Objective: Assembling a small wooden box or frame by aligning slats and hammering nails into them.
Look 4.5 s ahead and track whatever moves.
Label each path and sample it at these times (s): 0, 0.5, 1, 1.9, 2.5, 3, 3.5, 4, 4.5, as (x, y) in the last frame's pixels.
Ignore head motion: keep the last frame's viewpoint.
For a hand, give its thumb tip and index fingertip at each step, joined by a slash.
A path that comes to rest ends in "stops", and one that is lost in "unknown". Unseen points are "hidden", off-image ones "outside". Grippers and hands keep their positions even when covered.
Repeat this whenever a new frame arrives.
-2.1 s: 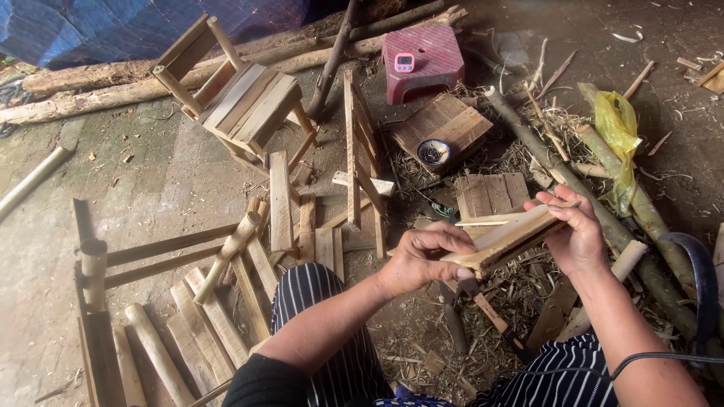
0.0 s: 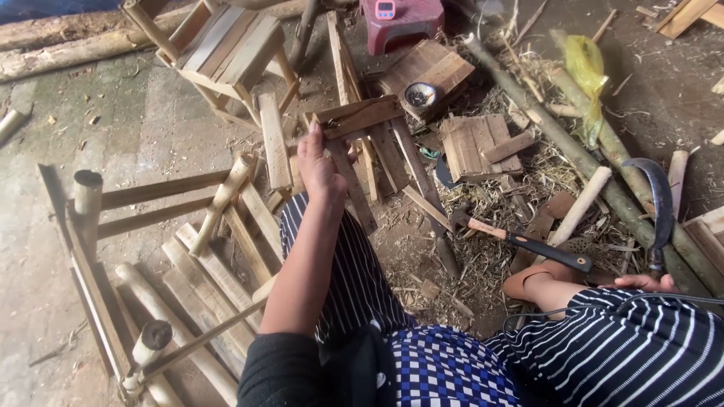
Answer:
small wooden frame with three slats: (368, 141) (370, 142) (398, 144) (430, 211) (419, 233) stops
claw hammer with black grip: (509, 236) (509, 236) (509, 236) (533, 163) (511, 165) (438, 151) (404, 183) (401, 175) (403, 174)
left hand: (310, 125)/(314, 136) (322, 122)/(323, 133) (364, 127)/(364, 136) (387, 192)/(392, 197) (371, 225)/(375, 224) (392, 245)/(377, 245) (393, 252)/(384, 256) (391, 253)/(382, 257) (395, 258)/(383, 262)

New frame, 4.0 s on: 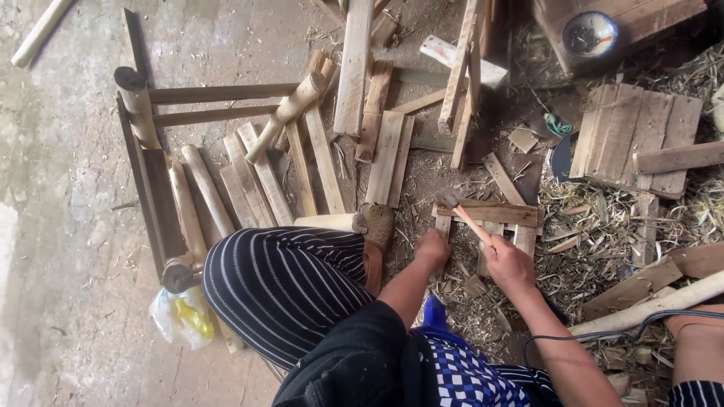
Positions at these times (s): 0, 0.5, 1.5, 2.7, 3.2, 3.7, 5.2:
small wooden frame with three slats: (491, 227) (489, 228) (487, 232) (490, 233) (490, 233) (495, 231) (638, 253)
claw hammer with black grip: (486, 239) (487, 238) (589, 255) (556, 264) (592, 269) (581, 280) (592, 338)
left hand: (446, 244)/(434, 242) (449, 248)/(434, 243) (448, 235)/(433, 214) (448, 236)/(438, 201) (448, 235)/(439, 200) (459, 230)/(435, 198) (533, 239)/(550, 209)
right hand: (485, 245)/(488, 241) (487, 243)/(490, 235) (574, 251)/(571, 253) (551, 263)/(550, 256) (583, 265)/(591, 261) (568, 275)/(584, 268) outside

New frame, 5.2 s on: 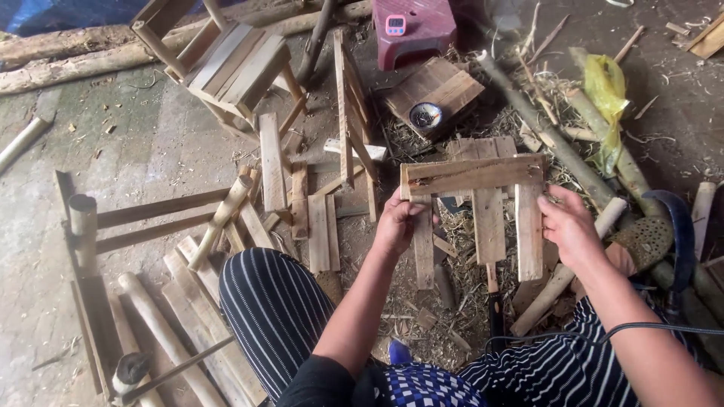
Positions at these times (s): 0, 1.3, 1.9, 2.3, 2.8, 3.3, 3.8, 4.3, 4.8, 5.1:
small wooden frame with three slats: (481, 201) (494, 207) (493, 206) (497, 206) (503, 211) (522, 215) (516, 212) (507, 207) (512, 199) (516, 190)
left hand: (420, 210)/(422, 188) (422, 198)/(434, 203) (421, 198)/(434, 204) (426, 198)/(430, 202) (416, 203)/(450, 213) (423, 218)/(459, 204) (422, 210)/(444, 190) (416, 208)/(434, 188) (417, 211)/(438, 179) (430, 208)/(435, 176)
right hand: (541, 199)/(547, 187) (557, 194)/(552, 189) (563, 193)/(556, 191) (578, 185)/(556, 187) (604, 189)/(591, 186) (630, 213)/(613, 206) (602, 228)/(599, 212) (587, 218)/(571, 202) (580, 213)/(577, 189) (574, 218)/(588, 183)

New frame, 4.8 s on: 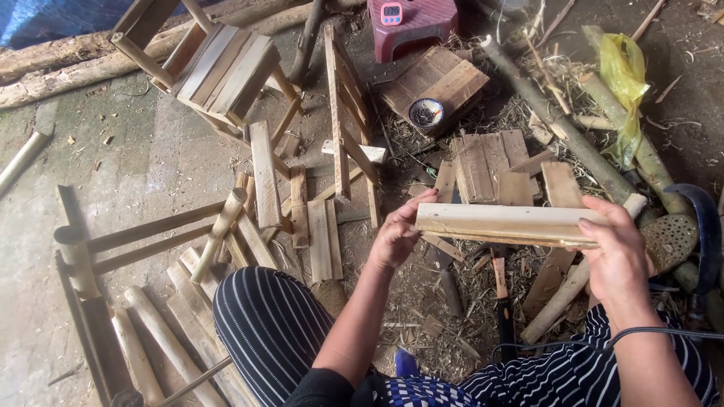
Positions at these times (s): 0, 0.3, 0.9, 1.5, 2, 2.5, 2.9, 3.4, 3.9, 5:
small wooden frame with three slats: (511, 215) (515, 204) (507, 210) (500, 208) (486, 215) (489, 217) (484, 226) (461, 234) (455, 236) (421, 256)
left hand: (410, 231)/(431, 194) (424, 226)/(429, 189) (429, 221)/(425, 195) (423, 218)/(422, 195) (403, 220)/(413, 185) (401, 223)/(413, 187) (403, 206)/(416, 214) (386, 200)/(397, 208) (383, 207)/(393, 204) (389, 258)/(372, 250)
right hand: (585, 228)/(581, 200) (579, 234)/(593, 195) (574, 233)/(578, 195) (555, 234)/(565, 200) (570, 211)/(550, 211) (571, 213)/(552, 211) (555, 216)/(543, 221) (524, 221)/(517, 232) (515, 222)/(512, 230) (463, 258)/(469, 257)

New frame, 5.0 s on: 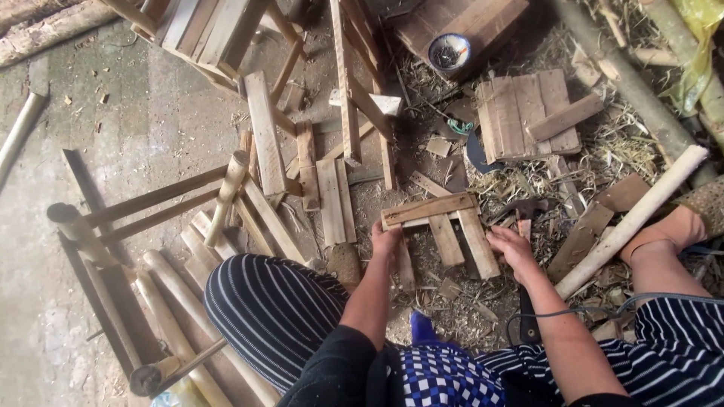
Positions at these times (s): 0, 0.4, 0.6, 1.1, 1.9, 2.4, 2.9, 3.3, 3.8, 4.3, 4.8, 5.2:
small wooden frame with three slats: (439, 226) (433, 226) (430, 226) (426, 225) (423, 223) stops
claw hammer with black grip: (525, 260) (523, 261) (523, 262) (516, 262) (496, 232) (483, 233) (487, 226) (490, 212) (488, 213) (479, 223) (479, 221) (486, 224)
left hand: (404, 230)/(386, 221) (404, 238)/(389, 234) (402, 237)/(385, 235) (408, 236)/(391, 219) (439, 243)/(410, 215) stops
right hand: (485, 233)/(493, 228) (515, 265)/(531, 258) (516, 269)/(533, 260) (512, 267)/(525, 259) (487, 234)/(488, 236) (474, 236)/(480, 248) (482, 229)/(482, 238) (490, 214)/(483, 230) (488, 215)/(483, 234) (477, 222)/(479, 240) (480, 219)/(480, 238) (482, 227)/(482, 238)

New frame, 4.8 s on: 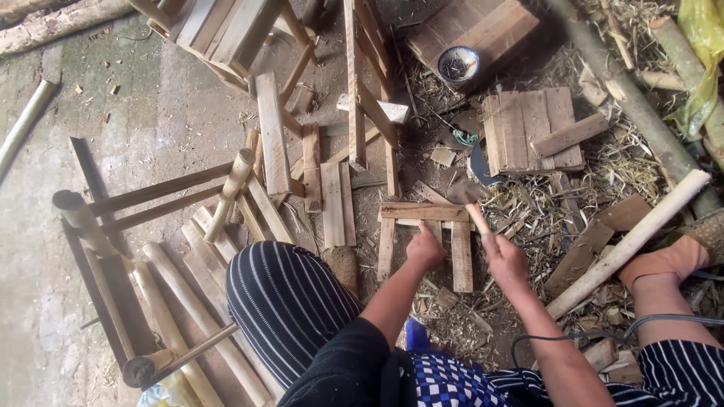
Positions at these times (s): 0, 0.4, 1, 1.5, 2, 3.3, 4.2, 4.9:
small wooden frame with three slats: (427, 227) (426, 226) (427, 226) (419, 235) (427, 246) (416, 238) (414, 239) (415, 244)
claw hammer with black grip: (486, 234) (493, 237) (483, 242) (531, 255) (535, 259) (474, 233) (472, 232) (545, 258)
left hand: (443, 250)/(419, 222) (441, 251)/(417, 221) (442, 246)/(419, 218) (428, 260)/(410, 233) (416, 256)/(424, 244) (438, 270)/(431, 230) (441, 274)/(432, 232) (442, 247)/(422, 231)
right hand: (487, 232)/(485, 251) (489, 239)/(488, 251) (482, 244)/(488, 260) (525, 244)/(520, 256) (532, 247)/(527, 258) (470, 237)/(473, 252) (470, 234)/(475, 245) (532, 257)/(544, 263)

